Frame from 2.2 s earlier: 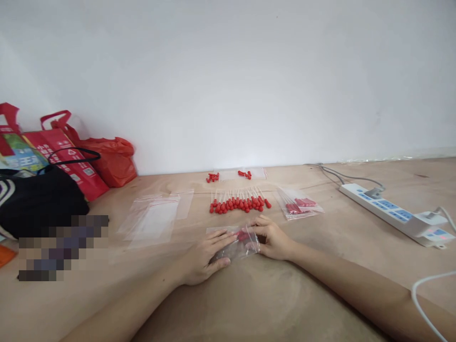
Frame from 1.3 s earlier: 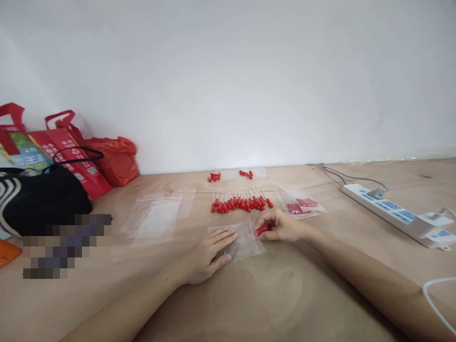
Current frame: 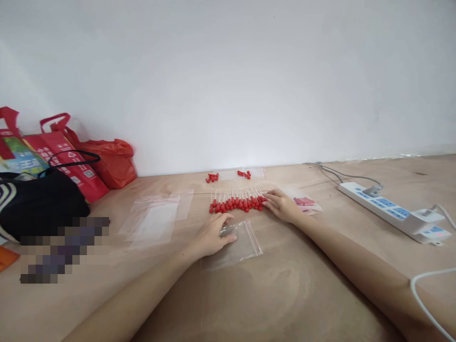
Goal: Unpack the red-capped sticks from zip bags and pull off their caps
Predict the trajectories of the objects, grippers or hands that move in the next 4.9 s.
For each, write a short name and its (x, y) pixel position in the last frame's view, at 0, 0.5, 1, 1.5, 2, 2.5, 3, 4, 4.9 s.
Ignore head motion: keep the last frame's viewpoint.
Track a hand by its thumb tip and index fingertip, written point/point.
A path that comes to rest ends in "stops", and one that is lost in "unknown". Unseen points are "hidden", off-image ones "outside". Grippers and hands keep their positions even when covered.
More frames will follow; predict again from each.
clear zip bag: (232, 246) (182, 223) (158, 224) (156, 231) stops
clear zip bag: (303, 201) (296, 200) (295, 199) (300, 185) (232, 244) (237, 240) (234, 247) stops
bunch of red-capped sticks: hidden hidden hidden (304, 187) (243, 244) (240, 245) (239, 248) stops
pair of red-capped sticks: hidden hidden hidden (300, 178) (240, 228) (237, 233) hidden hidden hidden
left hand: (234, 237)/(234, 221) (185, 209)/(181, 208) (176, 220)/(178, 210) (175, 216)/(176, 208) (214, 225)/(216, 210) (237, 243)/(240, 218) (247, 232)/(252, 236) (242, 231)/(246, 235) (240, 232)/(243, 239)
right hand: (266, 202)/(262, 196) (298, 216)/(292, 197) (299, 210)/(296, 206) (301, 170)/(306, 175) (241, 217)/(243, 221) (249, 235)/(252, 222) (252, 240)/(251, 222) (252, 239)/(251, 243) (252, 238)/(253, 243)

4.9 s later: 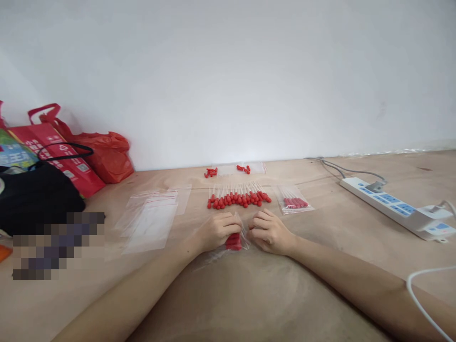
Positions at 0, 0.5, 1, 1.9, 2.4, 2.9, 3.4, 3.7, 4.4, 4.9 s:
clear zip bag: (228, 244) (228, 247) (225, 246) (226, 239) (225, 240) (225, 238) (227, 239) (226, 238) (223, 239) (216, 243)
bunch of red-capped sticks: (233, 244) (233, 247) (232, 245) (229, 243) (228, 243) (234, 234) (239, 232) (246, 234) (282, 186) (226, 222)
left hand: (237, 228)/(241, 236) (242, 236)/(240, 241) (236, 232)/(238, 240) (220, 247)/(225, 227) (220, 244)/(225, 228) (221, 240)/(225, 228) (220, 241)/(224, 229) (220, 241)/(223, 228) (220, 234)/(221, 223) (227, 206)/(229, 210)
right hand: (250, 234)/(251, 240) (247, 235)/(247, 240) (248, 237)/(250, 242) (240, 250)/(234, 224) (236, 250)/(229, 234) (237, 243)/(237, 235) (243, 241)/(244, 236) (251, 244)/(247, 230) (280, 189)/(279, 185) (240, 243)/(233, 225)

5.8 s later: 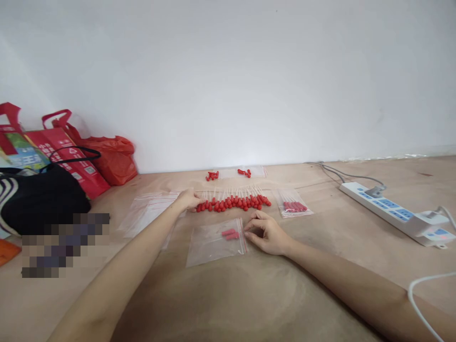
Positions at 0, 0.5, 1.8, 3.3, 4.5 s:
clear zip bag: (217, 242) (224, 241) (223, 242) (219, 243) (225, 246)
pair of red-capped sticks: (229, 235) (230, 233) (273, 210) hidden (211, 202)
left hand: (208, 201)/(201, 205) (226, 247)/(231, 227) (227, 257)/(233, 233) unknown
right hand: (249, 235)/(245, 234) (240, 237)/(238, 232) (278, 210)/(275, 209) (255, 240)/(245, 238) (281, 201)/(287, 195)

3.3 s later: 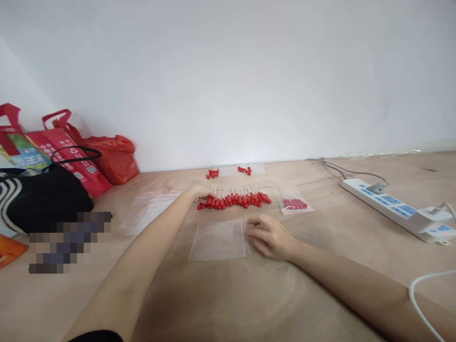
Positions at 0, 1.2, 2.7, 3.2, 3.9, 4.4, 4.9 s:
clear zip bag: (219, 240) (225, 243) (153, 225) stops
clear zip bag: (294, 200) (290, 200) (228, 251) (235, 251) (233, 255) stops
bunch of red-capped sticks: (299, 204) hidden (239, 255) (241, 255) stops
pair of red-capped sticks: (288, 202) hidden (242, 240) (242, 238) hidden hidden hidden
right hand: (254, 237)/(245, 236) (281, 199)/(287, 193) (234, 236)/(231, 221) (256, 245)/(261, 250) (254, 247)/(257, 254) (255, 249)/(253, 254) (257, 250)/(253, 254)

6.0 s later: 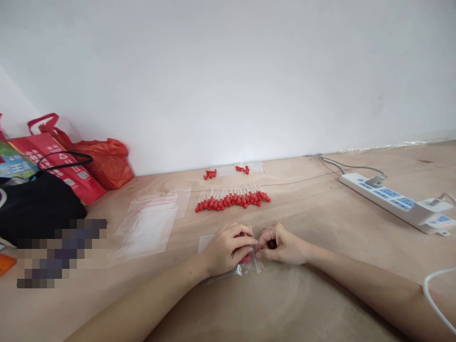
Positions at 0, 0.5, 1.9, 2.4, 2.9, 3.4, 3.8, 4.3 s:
clear zip bag: (236, 260) (235, 262) (231, 262) (227, 260) (232, 249) (233, 243) stops
bunch of red-capped sticks: (245, 258) (246, 260) (243, 257) (239, 253) (238, 252) (241, 247) (242, 244) (242, 240)
left hand: (250, 248)/(258, 247) (257, 254)/(259, 258) (252, 249)/(248, 256) (239, 241)/(244, 245) (232, 263)/(234, 231) (235, 253)/(236, 228) (236, 250)/(239, 228) (236, 248)/(239, 230)
right hand: (257, 257)/(257, 258) (255, 265)/(258, 260) (258, 250)/(260, 257) (254, 253)/(258, 252) (250, 245)/(249, 248) (251, 255)/(240, 225) (247, 258)/(245, 238) (249, 251)/(250, 241)

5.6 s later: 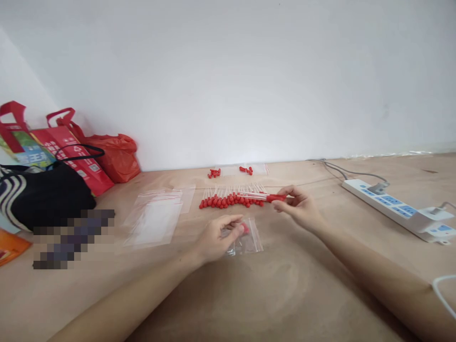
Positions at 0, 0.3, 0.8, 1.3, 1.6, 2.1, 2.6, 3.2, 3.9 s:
bunch of red-capped sticks: (271, 198) (239, 220) (202, 194) (203, 200) stops
pair of red-capped sticks: (243, 229) (242, 229) (239, 229) (239, 229) (239, 229) (239, 229) (239, 229) (243, 232) (247, 241)
left hand: (242, 226)/(244, 217) (241, 209)/(242, 211) (210, 191)/(205, 190) (212, 192)/(204, 192) (208, 195)/(200, 197) (216, 195)/(207, 200) (231, 195)/(223, 200) (239, 249)/(242, 230) (240, 250)/(244, 229)
right hand: (275, 204)/(279, 199) (250, 238)/(242, 227) (266, 232)/(258, 222) (265, 234)/(258, 227) (263, 235)/(257, 232) (264, 235)/(256, 234) (264, 236)/(257, 234) (250, 237)/(250, 233) (250, 250)/(255, 239)

